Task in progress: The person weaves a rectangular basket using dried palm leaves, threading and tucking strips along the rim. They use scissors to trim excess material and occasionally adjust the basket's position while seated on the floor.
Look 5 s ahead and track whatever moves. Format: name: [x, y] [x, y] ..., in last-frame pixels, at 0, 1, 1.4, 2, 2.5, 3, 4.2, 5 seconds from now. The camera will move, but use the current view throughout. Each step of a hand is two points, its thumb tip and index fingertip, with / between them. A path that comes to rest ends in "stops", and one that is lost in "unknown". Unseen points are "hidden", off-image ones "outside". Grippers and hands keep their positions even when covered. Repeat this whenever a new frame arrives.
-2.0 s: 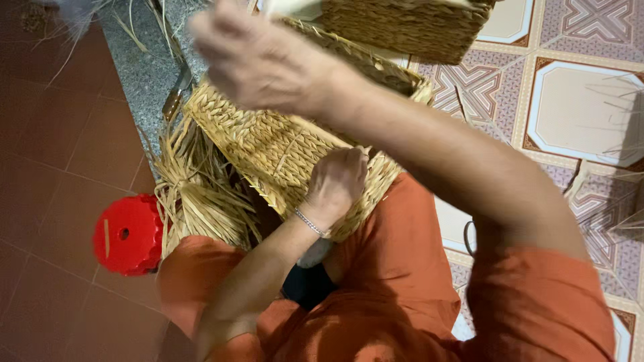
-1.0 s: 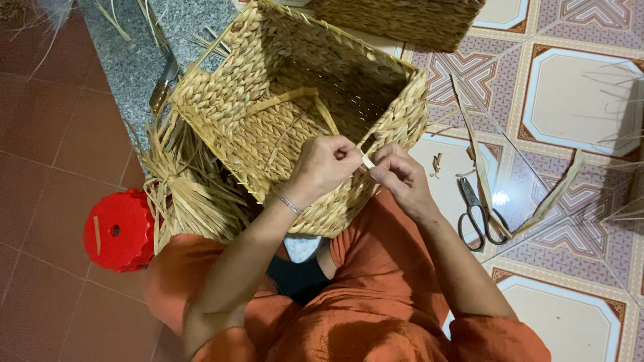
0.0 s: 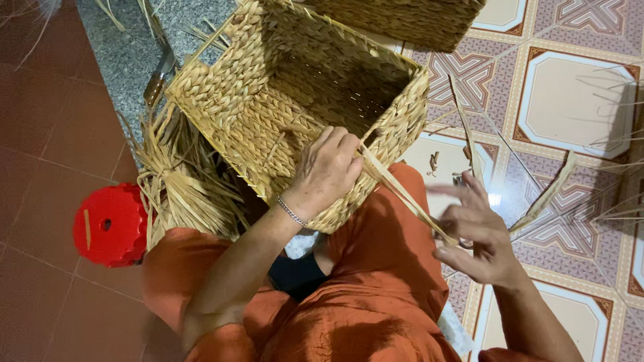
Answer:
open rectangular woven basket: [297, 111] [286, 112] [295, 104] [292, 112] [297, 109] [295, 104] [296, 105] [307, 100]
long dried palm leaf weaving strip: [402, 193] [191, 93] [323, 62] [330, 74] [352, 114] [455, 248] [328, 64] [339, 54]
left hand: [358, 154]/[352, 150] [337, 136]/[333, 137] [342, 146]/[325, 156] [351, 154]/[347, 151] [362, 134]/[353, 143] [356, 153]/[357, 131] [324, 146]/[314, 156] [322, 161]/[316, 153]
right hand: [436, 247]/[453, 248] [291, 92]/[307, 85] [353, 152]/[342, 146] [366, 182]/[371, 180] [392, 218]/[413, 222] [513, 340]/[507, 331] outside [378, 161]/[374, 165]

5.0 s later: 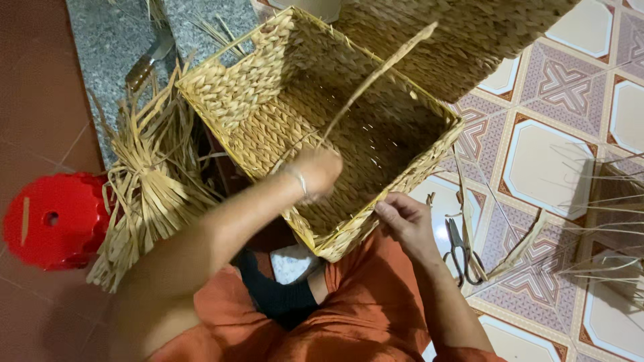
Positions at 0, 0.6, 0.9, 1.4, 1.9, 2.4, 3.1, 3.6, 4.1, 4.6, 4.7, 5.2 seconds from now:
open rectangular woven basket: [320, 131] [310, 146] [309, 144] [300, 141] [313, 135] [312, 134] [304, 131] [310, 137] [320, 133] [331, 129] [325, 135] [327, 142]
long dried palm leaf weaving strip: [357, 96] [350, 178] [369, 204] [376, 214] [423, 249] [496, 256] [320, 102] [329, 123] [399, 184] [485, 253] [505, 270] outside
left hand: [321, 191]/[316, 182] [402, 96]/[403, 103] [407, 106]/[408, 109] [399, 105]/[410, 91] [364, 198]/[360, 193] [366, 198]/[373, 173] [328, 179]/[326, 163] [336, 184]/[330, 185] [360, 190]/[349, 190] [395, 203]/[400, 159] [394, 202]/[401, 159] [349, 163]/[335, 163]
right hand: [382, 202]/[376, 205] [393, 240]/[396, 250] [405, 264]/[410, 273] [434, 281]/[441, 288] [470, 316]/[479, 321] [553, 314]/[556, 304] [369, 161]/[377, 170] [366, 206]/[365, 205] [414, 239]/[426, 246] [511, 310]/[536, 321] [529, 311]/[550, 317] [295, 107]/[248, 92]

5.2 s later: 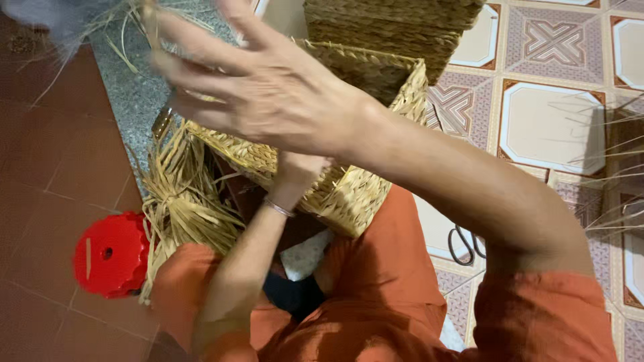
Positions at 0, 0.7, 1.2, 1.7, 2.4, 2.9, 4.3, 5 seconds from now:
open rectangular woven basket: [317, 136] [315, 127] [311, 126] [310, 122] [309, 123] [314, 128] [310, 122] [306, 118]
long dried palm leaf weaving strip: [153, 30] [289, 106] [380, 166] [409, 182] [460, 212] hidden [336, 111] [453, 172]
left hand: [332, 147]/[321, 150] [338, 154]/[325, 165] [362, 166]/[357, 151] [360, 157]/[359, 149] [370, 158]/[362, 134] [340, 147]/[342, 143] [360, 164]/[358, 147] [366, 164]/[361, 134]
right hand: [252, 96]/[207, 87] [373, 153]/[373, 157] [399, 187]/[411, 189] [460, 223]/[471, 206] [519, 250]/[518, 247] [256, 110]/[226, 94] [369, 180]/[382, 183] [509, 222]/[511, 212]

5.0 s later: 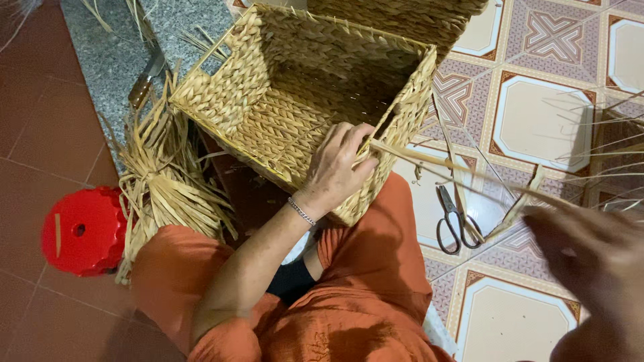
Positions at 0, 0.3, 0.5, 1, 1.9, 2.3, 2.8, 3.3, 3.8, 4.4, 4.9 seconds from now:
open rectangular woven basket: [310, 108] [316, 111] [321, 119] [314, 107] [310, 108] [314, 109] [315, 112] [307, 116] [321, 113] stops
long dried palm leaf weaving strip: [463, 173] [477, 124] [388, 108] [291, 91] [376, 137] [393, 155] [385, 258] [251, 105] [253, 102] [218, 113] [242, 113]
left hand: [371, 160]/[368, 128] [379, 161]/[374, 131] [344, 163]/[349, 150] [330, 142]/[320, 145] [360, 163]/[354, 161] [365, 163]/[359, 156] [385, 182]/[375, 161] [268, 104]/[280, 102] [161, 52]/[155, 49] [107, 98]/[89, 77] [211, 94]/[237, 109]
right hand: [518, 227]/[520, 216] [470, 171]/[464, 137] [293, 123]/[237, 109] [380, 146]/[367, 138] [390, 179]/[408, 182] [396, 207]/[417, 215] [414, 333]/[407, 326] outside/[338, 21] [371, 166]/[379, 158] [367, 170]/[380, 164] [367, 167]/[383, 167]

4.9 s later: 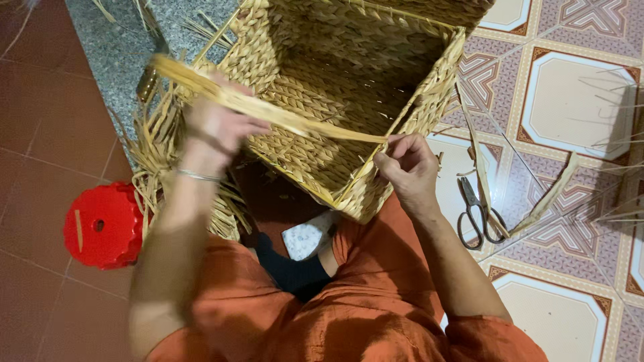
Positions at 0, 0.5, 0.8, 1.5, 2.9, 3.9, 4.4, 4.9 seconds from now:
long dried palm leaf weaving strip: [241, 103] [223, 85] [222, 100] [220, 109] [452, 238] [393, 200] [397, 232] [362, 251]
left hand: [208, 82]/[237, 98] [358, 132]/[362, 121] [365, 151]/[367, 138] [362, 152]/[365, 150] [365, 153]/[371, 147] [372, 168]/[368, 157] [382, 176]/[379, 165] [367, 188]/[370, 175]
right hand: [380, 157]/[397, 156] [380, 160]/[396, 157] [378, 160]/[394, 158] [375, 164]/[384, 152] [528, 312]/[542, 325] [385, 196]/[387, 206] [411, 194]/[395, 206] [375, 159]/[383, 157]

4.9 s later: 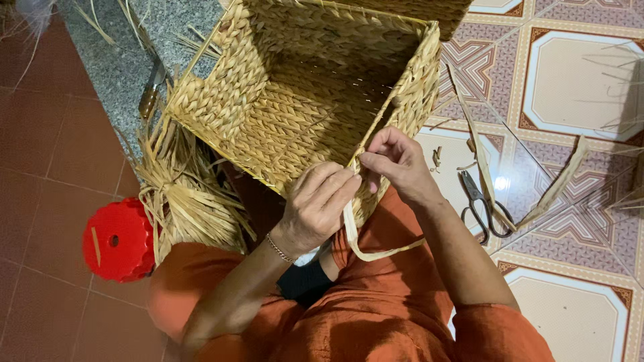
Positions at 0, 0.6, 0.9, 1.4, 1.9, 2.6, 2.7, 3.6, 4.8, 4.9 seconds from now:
long dried palm leaf weaving strip: [357, 249] [363, 252] [366, 257] [368, 246] [314, 137] [182, 78] [176, 78] [197, 99] [280, 104] [281, 110]
left hand: [355, 186]/[356, 173] [366, 192]/[370, 176] [369, 193]/[372, 177] [370, 180]/[373, 167] [288, 97]/[299, 96] [97, 41]/[84, 30] [97, 40]/[65, 33] [57, 69]/[56, 57] [347, 149]/[350, 136] [351, 152]/[353, 139]

